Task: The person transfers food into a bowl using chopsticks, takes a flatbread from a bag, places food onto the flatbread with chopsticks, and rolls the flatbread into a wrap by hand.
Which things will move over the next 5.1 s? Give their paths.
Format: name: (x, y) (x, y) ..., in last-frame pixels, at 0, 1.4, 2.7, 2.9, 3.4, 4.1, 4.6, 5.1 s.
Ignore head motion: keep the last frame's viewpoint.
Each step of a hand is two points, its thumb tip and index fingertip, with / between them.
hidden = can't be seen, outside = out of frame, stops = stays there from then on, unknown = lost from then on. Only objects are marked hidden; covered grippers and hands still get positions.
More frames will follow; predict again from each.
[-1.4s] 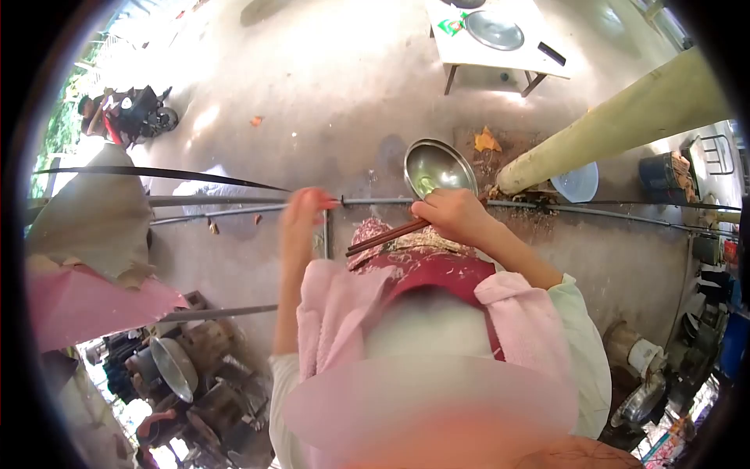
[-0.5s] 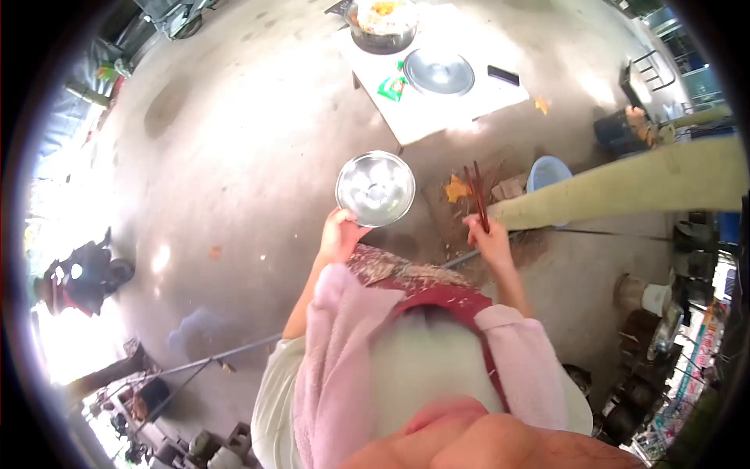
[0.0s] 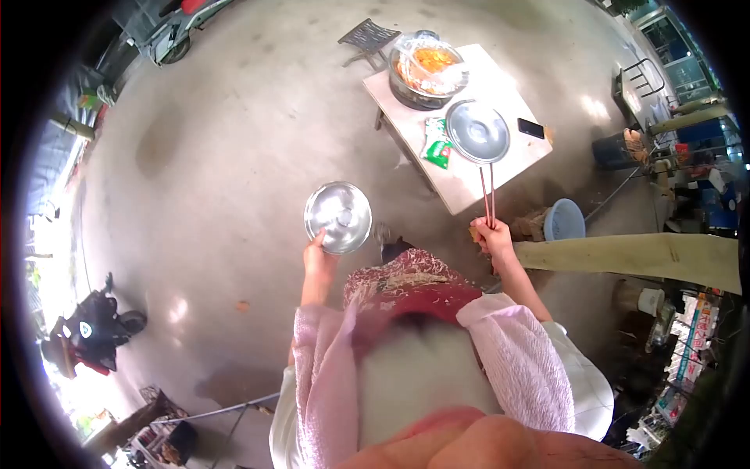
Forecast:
small steel bowl: (337, 217) (415, 1) (460, 59) (459, 60) (471, 48) (468, 37) (471, 65) (447, 31)
pair of brown chopsticks: (487, 197) (407, 92) (399, 90) (402, 90) (427, 68) (430, 68) (445, 102) (448, 54)
large steel basin: (427, 74) (427, 74) (418, 83) (418, 83) (430, 62) (433, 54) (439, 90) (447, 80)
clear plastic bag of cooked orange vegetable slices: (430, 64) (430, 64) (426, 70) (428, 70) (440, 50) (441, 48) (443, 83) (452, 76)
left hand: (322, 229)/(326, 224) outside (466, 51)/(462, 56) (465, 52)/(461, 58) (473, 41)/(471, 48) (470, 30)/(468, 34) (473, 56)/(471, 60) (456, 29)/(451, 34)
right hand: (477, 220)/(474, 226) (404, 85)/(400, 88) (401, 82)/(397, 83) (402, 81)/(399, 83) (417, 51)/(415, 54) (424, 58)/(423, 63) (438, 92)/(433, 96) (438, 30)/(436, 29)

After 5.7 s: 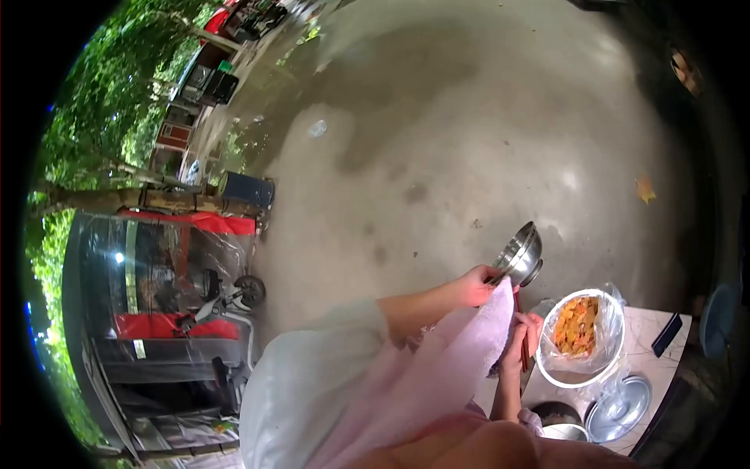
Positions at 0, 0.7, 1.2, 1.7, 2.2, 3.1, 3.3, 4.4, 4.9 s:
small steel bowl: (518, 256) (504, 245) (534, 289) (530, 290) (524, 278) (552, 288) stops
pair of brown chopsticks: (521, 328) (526, 365) (559, 372) (555, 413) (575, 372) (559, 358) (557, 352) (547, 345) (569, 341)
left hand: (503, 270)/(515, 276) (495, 246)/(504, 251) (526, 288)/(532, 295) (521, 294)/(530, 299) (515, 272)/(515, 266) (549, 280)/(544, 273) (549, 277)/(543, 274) stops
right hand: (521, 325)/(518, 314) (535, 360)/(523, 366) (559, 373)/(557, 375) (557, 415)/(554, 415) (577, 368)/(580, 367) (562, 357)/(561, 354) (560, 350)/(559, 346) (548, 336)/(555, 336) (571, 338)/(572, 337)

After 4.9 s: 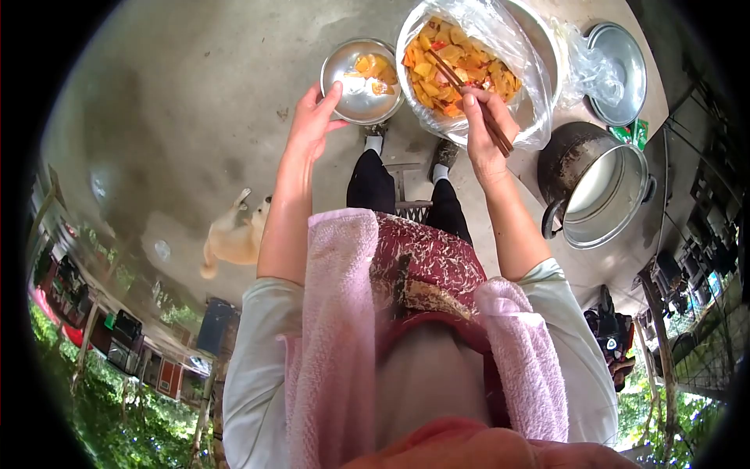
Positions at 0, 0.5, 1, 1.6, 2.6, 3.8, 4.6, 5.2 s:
pair of brown chopsticks: (471, 102) (447, 137) (492, 141) (474, 137) (482, 124) (482, 113) (474, 114) (486, 150)
left hand: (339, 80)/(338, 82) (338, 80)/(339, 81) (340, 94)/(341, 95) (346, 97)/(345, 95) (345, 94)/(346, 91) (342, 87)/(343, 87) stops
right hand: (468, 97)/(468, 93) (444, 142)/(446, 136) (491, 137)/(493, 137) (476, 135)/(473, 131) (486, 120)/(480, 116) (478, 107)/(475, 104) (474, 112)/(472, 110) (472, 136)/(476, 134)

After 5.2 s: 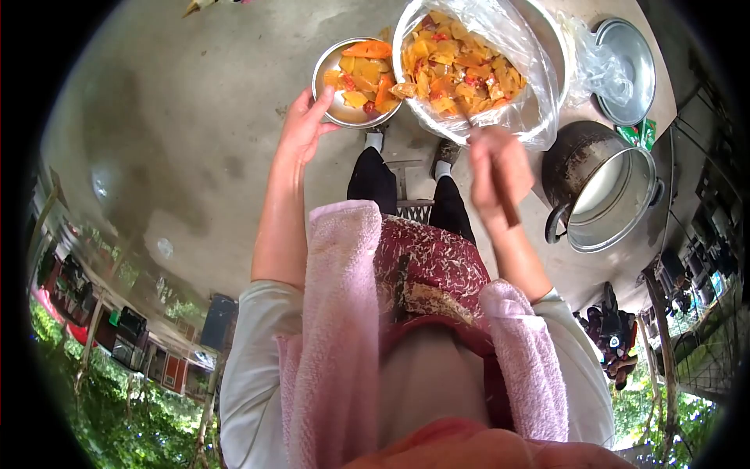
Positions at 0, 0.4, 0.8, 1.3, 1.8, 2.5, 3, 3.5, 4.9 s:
pair of brown chopsticks: (485, 158) (488, 90) (468, 120) (483, 99) (475, 112) (488, 141) (464, 133) (483, 95) (486, 119)
right hand: (470, 143)/(474, 141) (481, 85)/(485, 80) (468, 120)/(467, 116) (482, 109)/(487, 105) (473, 107)/(470, 105) (484, 136)/(486, 134) (462, 135)/(461, 132) (478, 94)/(484, 89) (486, 116)/(483, 111)

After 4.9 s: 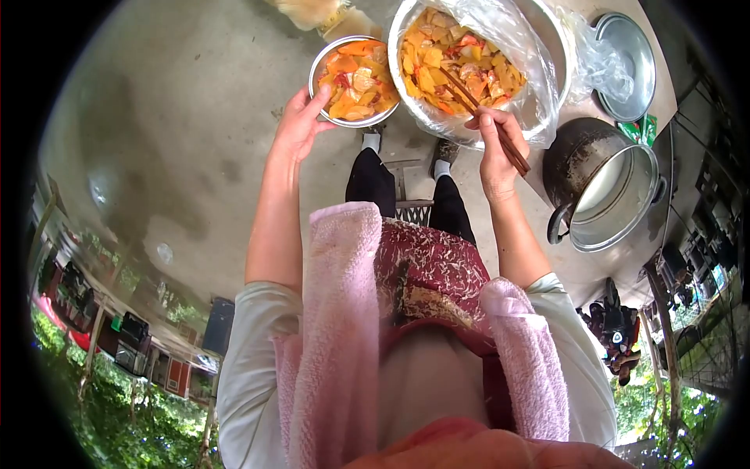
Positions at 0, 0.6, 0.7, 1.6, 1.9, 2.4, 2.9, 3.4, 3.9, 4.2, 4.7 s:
pair of brown chopsticks: (484, 120) (466, 131) (452, 145) (480, 122) (442, 160) (471, 100) (466, 125) (478, 136) (444, 145) (466, 147) (438, 153)
right hand: (484, 116)/(480, 111) (470, 136)/(468, 130) (452, 154)/(452, 146) (482, 117)/(475, 114) (433, 164)/(437, 155) (470, 93)/(471, 90) (472, 127)/(468, 121) (474, 132)/(475, 132) (444, 156)/(445, 147) (461, 147)/(467, 143) (430, 170)/(436, 158)

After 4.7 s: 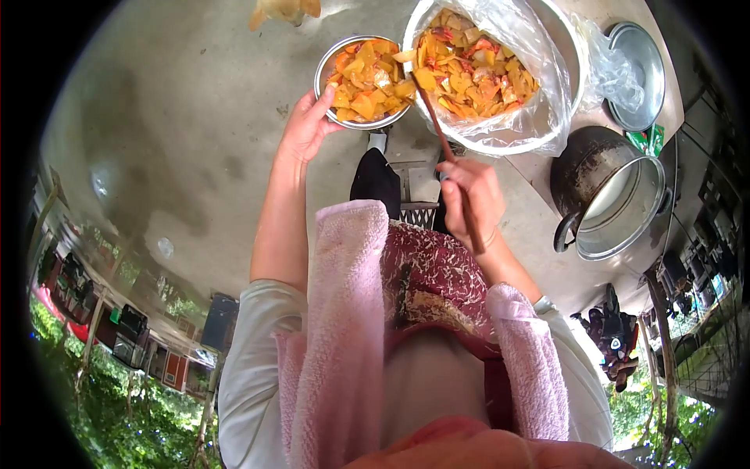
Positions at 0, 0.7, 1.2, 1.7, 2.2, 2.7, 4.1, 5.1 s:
small steel bowl: (364, 82) (364, 82) (365, 81) (356, 82) (304, 98) (313, 150) (540, 152) (540, 152)
pair of brown chopsticks: (450, 162) (462, 121) (439, 161) (548, 209) (421, 157) (426, 88) (576, 281) (649, 215)
large steel basin: (495, 70) (495, 70) (495, 70) (495, 70) (493, 64) (512, 27) (532, 35) (532, 35)
clear plastic bag of cooked orange vegetable slices: (486, 69) (486, 69) (486, 69) (486, 69) (510, 70) (526, 34) (531, 41) (531, 41)
left hand: (329, 86)/(342, 83) (330, 86)/(341, 83) (331, 86)/(343, 82) (317, 95)/(331, 88) (264, 117)/(288, 100) (257, 172)/(290, 149) (505, 151)/(486, 148) (589, 210)/(589, 215)
right hand: (441, 179)/(448, 167) (452, 118)/(458, 113) (430, 185)/(436, 174) (572, 203)/(548, 194) (464, 131)/(452, 128) (475, 72)/(462, 71) (580, 276)/(576, 272) (659, 195)/(655, 193)

